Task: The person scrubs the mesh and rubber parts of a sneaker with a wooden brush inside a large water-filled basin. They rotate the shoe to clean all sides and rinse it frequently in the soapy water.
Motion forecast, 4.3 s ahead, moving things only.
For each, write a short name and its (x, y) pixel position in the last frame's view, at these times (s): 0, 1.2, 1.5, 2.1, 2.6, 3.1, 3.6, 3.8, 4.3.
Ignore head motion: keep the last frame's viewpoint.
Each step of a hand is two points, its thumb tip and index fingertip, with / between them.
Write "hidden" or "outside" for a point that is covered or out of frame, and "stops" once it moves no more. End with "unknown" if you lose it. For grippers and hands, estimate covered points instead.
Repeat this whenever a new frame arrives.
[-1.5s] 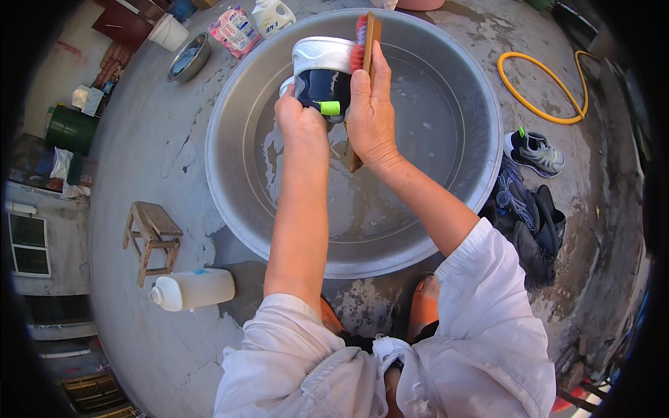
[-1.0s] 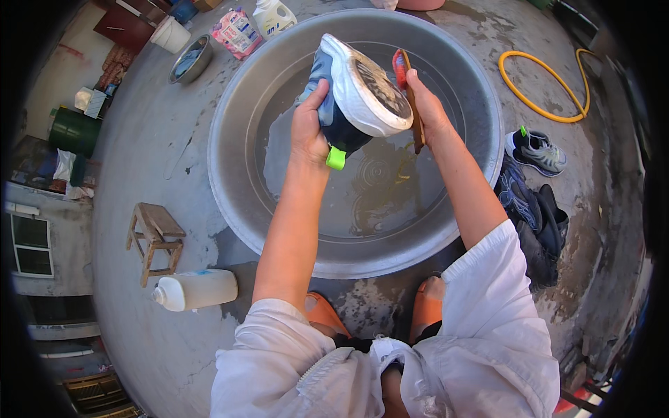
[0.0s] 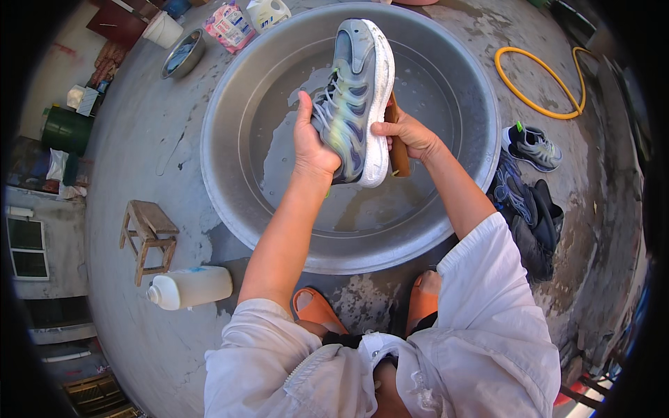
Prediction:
gray sneaker with green heel tab: (358, 102) (346, 112) (355, 114) (363, 119) (350, 121) (353, 125) (345, 120) (341, 127) (335, 103)
wooden scrub brush: (397, 136) (380, 97) (367, 111) (410, 88) (390, 108) (402, 92) (389, 96) (388, 102) (416, 170)
left hand: (302, 94)/(345, 88) (362, 120)/(359, 110) (326, 102)/(353, 100) (361, 111)/(355, 105) (342, 118)/(345, 111) (346, 122)/(349, 116) (331, 115)/(336, 110) (325, 122)/(330, 117) (331, 114)/(322, 102)
right hand: (374, 125)/(367, 103) (376, 96)/(376, 77) (367, 121)/(365, 100) (404, 81)/(409, 63) (382, 109)/(385, 85) (396, 79)/(401, 62) (381, 88)/(389, 71) (382, 91)/(386, 78) (407, 165)/(408, 172)

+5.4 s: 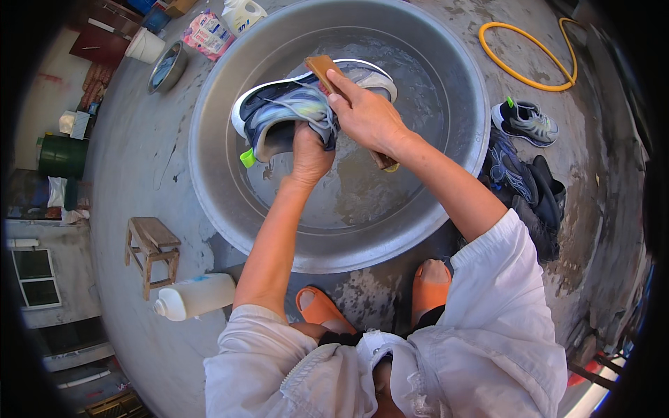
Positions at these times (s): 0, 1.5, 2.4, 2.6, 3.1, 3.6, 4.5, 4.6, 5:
gray sneaker with green heel tab: (308, 104) (321, 103) (309, 131) (305, 135) (312, 148) (307, 152) (321, 146) (338, 151) (327, 142)
wooden scrub brush: (348, 107) (405, 88) (406, 159) (386, 131) (341, 131) (341, 158) (336, 123) (340, 106) (338, 104)
left hand: (337, 128)/(334, 109) (335, 136)/(322, 108) (284, 103)/(282, 100) (284, 107)/(282, 102) (284, 106)/(288, 97) (287, 107)/(295, 95) (285, 95)/(302, 95) (301, 91)/(316, 94) (279, 98)/(293, 98)
right hand: (336, 98)/(337, 77) (380, 107)/(397, 70) (388, 156)/(388, 149) (375, 121)/(377, 108) (337, 135)/(332, 108) (339, 155)/(330, 125) (327, 129)/(327, 104) (329, 104)/(334, 84) (326, 95)/(331, 81)

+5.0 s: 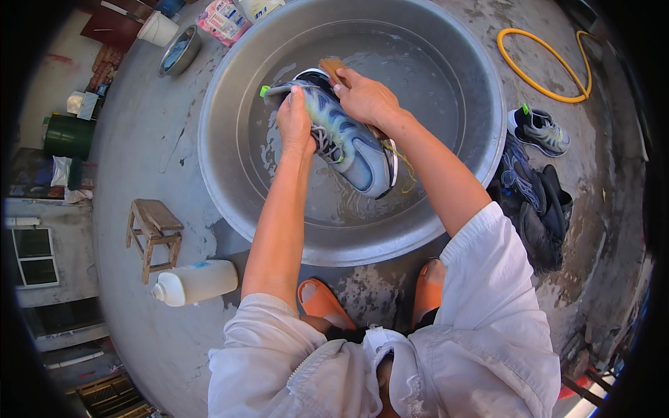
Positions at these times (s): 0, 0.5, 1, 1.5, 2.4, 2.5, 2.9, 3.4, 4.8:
gray sneaker with green heel tab: (340, 134) (318, 93) (309, 85) (315, 76) (327, 96) (323, 99) (319, 101) (318, 92) (352, 103)
wooden scrub brush: (353, 96) (408, 126) (350, 105) (353, 84) (359, 113) (354, 123) (382, 84) (403, 152) (405, 86)
left hand: (293, 86)/(308, 87) (280, 93)/(288, 91) (292, 82)/(312, 76) (301, 79)/(319, 70) (301, 91)/(327, 83) (299, 94)/(324, 85) (288, 97)/(314, 89) (274, 96)/(300, 90) (302, 92)/(334, 90)
right hand: (343, 86)/(347, 72) (395, 119)/(404, 109) (343, 120)/(344, 88) (348, 96)/(345, 70) (355, 117)/(352, 90) (353, 126)/(348, 98) (381, 90)/(384, 71) (387, 146)/(390, 137) (379, 72)/(393, 76)

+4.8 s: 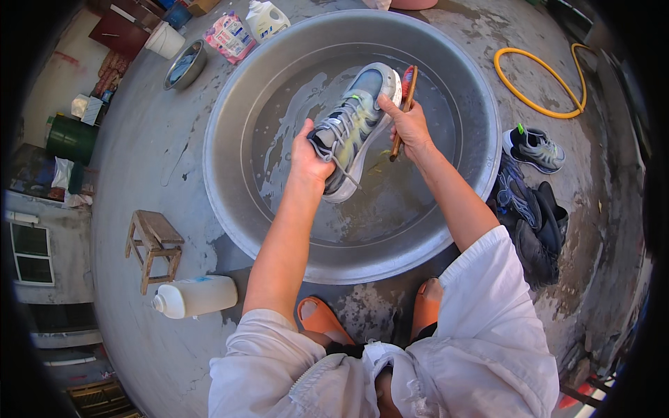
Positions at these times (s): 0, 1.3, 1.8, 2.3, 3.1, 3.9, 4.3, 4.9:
gray sneaker with green heel tab: (353, 127) (319, 129) (334, 120) (326, 125) (312, 142) (295, 133) (300, 130) (320, 135)
wooden scrub brush: (403, 111) (383, 113) (356, 99) (374, 88) (346, 91) (371, 122) (326, 116) (334, 121)
left hand: (306, 116)/(336, 114) (298, 126)/(301, 126) (324, 105)/(325, 110) (327, 116)/(319, 113) (313, 128)/(304, 124) (269, 123)/(271, 126) (288, 119)/(294, 120) (297, 116)/(302, 118)
right hand: (379, 98)/(392, 101) (373, 104)/(378, 95) (350, 111)/(354, 78) (364, 87)/(368, 62) (341, 88)/(344, 67) (363, 116)/(364, 108) (325, 117)/(330, 96) (328, 132)/(329, 105)

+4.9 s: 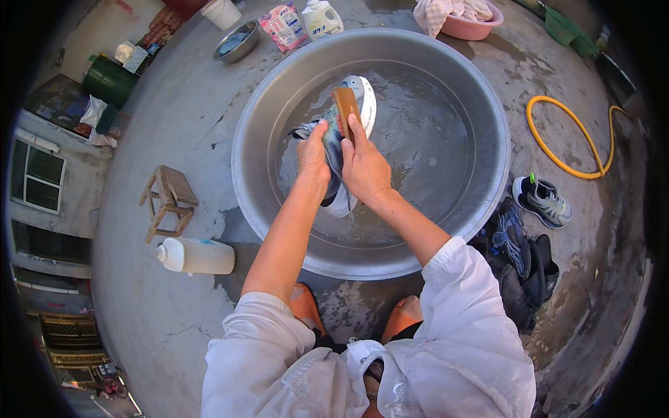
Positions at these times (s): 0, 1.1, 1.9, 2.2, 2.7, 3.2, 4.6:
gray sneaker with green heel tab: (340, 141) (348, 144) (344, 149) (329, 132) (327, 108) stops
wooden scrub brush: (353, 133) (375, 114) (384, 123) (410, 181) (353, 171) (353, 150) (344, 106)
left hand: (323, 120)/(328, 122) (331, 120)/(334, 120) (327, 121)/(334, 122) (311, 115)/(320, 115) (310, 98)/(319, 96) (313, 99)/(326, 92) (309, 95)/(325, 86)
right hand: (346, 142)/(352, 118) (362, 124)/(373, 107) (383, 120)/(393, 109) (401, 186)/(408, 174) (351, 161)/(361, 142) (343, 136)/(358, 120) (335, 116)/(343, 91)

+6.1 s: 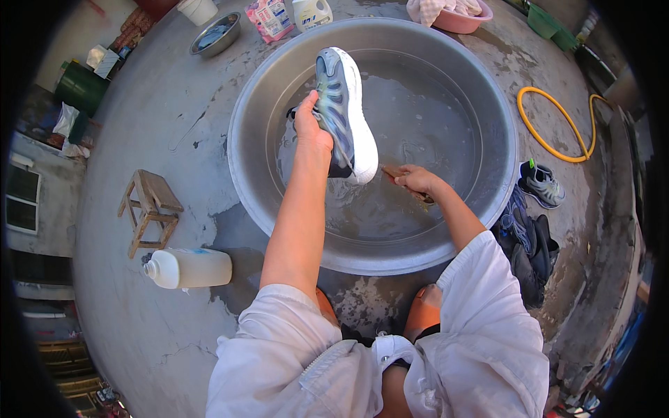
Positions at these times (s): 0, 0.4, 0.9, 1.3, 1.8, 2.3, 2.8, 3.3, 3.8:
gray sneaker with green heel tab: (341, 115) (343, 117) (372, 128) (380, 130) (371, 127) (345, 116) (349, 115) (356, 108) (359, 118)
wooden scrub brush: (408, 184) (373, 158) (397, 116) (419, 102) (406, 97) (404, 190) (378, 145) (359, 120) (384, 112)
left hand: (312, 92)/(325, 89) (326, 93)/(338, 91) (356, 96)/(367, 96) (372, 102)/(382, 104) (359, 95)/(368, 94) (322, 88)/(334, 86) (336, 88)/(349, 86) (330, 89)/(349, 85) (338, 90)/(355, 87)
right hand: (398, 178)/(400, 171) (376, 155)/(381, 132) (391, 120)/(399, 98) (408, 100)/(417, 85) (407, 95)/(416, 85) (391, 185)/(393, 182) (372, 133)/(377, 117) (362, 125)/(362, 104) (378, 119)/(385, 98)

